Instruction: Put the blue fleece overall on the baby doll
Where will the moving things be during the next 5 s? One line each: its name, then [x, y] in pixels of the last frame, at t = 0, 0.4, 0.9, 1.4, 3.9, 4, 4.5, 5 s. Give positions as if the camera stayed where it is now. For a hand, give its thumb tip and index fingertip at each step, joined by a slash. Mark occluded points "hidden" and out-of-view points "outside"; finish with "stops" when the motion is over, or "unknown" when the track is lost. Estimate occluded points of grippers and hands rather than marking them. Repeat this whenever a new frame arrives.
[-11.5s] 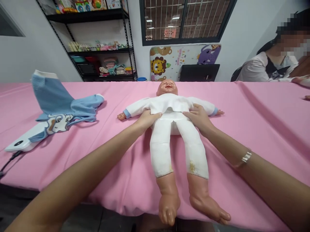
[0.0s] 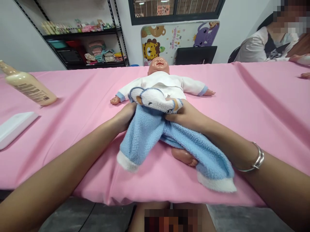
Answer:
blue fleece overall: [165, 128] [168, 124] [166, 118] [175, 105] [173, 135] [174, 134] [167, 119] [169, 115]
left hand: [147, 99]/[150, 106] [149, 102]/[149, 107] [147, 96]/[149, 89] [147, 95]/[144, 83] [172, 106]/[173, 103] [171, 103]/[171, 101] [165, 100]/[160, 97] [155, 99]/[156, 96]
right hand: [167, 117]/[157, 110] [169, 111]/[157, 102] [166, 111]/[158, 101] [187, 79]/[180, 79] unknown

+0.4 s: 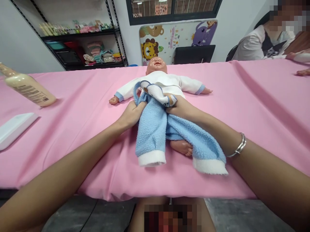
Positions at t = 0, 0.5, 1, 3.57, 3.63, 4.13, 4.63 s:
blue fleece overall: [166, 122] [164, 117] [172, 104] [171, 133] [172, 132] [165, 118] [167, 114]
left hand: [147, 101]/[147, 106] [145, 95]/[147, 89] [145, 94]/[141, 83] [169, 105]/[171, 102] [168, 102]/[168, 100] [162, 99]/[157, 97] [152, 98]/[154, 96]
right hand: [167, 110]/[155, 101] [163, 110]/[156, 100] [183, 78]/[177, 78] unknown

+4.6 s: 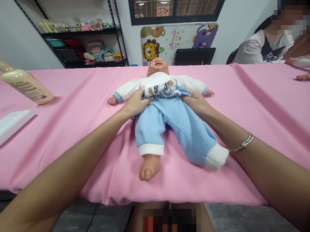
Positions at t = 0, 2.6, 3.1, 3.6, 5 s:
left hand: [154, 98]/[156, 96] [199, 156]/[234, 153] [206, 153]/[244, 162] [206, 168]/[210, 159] [153, 97]/[144, 99]

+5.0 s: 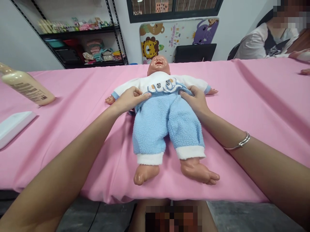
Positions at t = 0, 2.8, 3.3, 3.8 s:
blue fleece overall: [167, 115] [166, 112] [171, 109] [174, 112]
left hand: [153, 95]/[143, 98] [140, 85]/[136, 92] [140, 89]/[137, 88] unknown

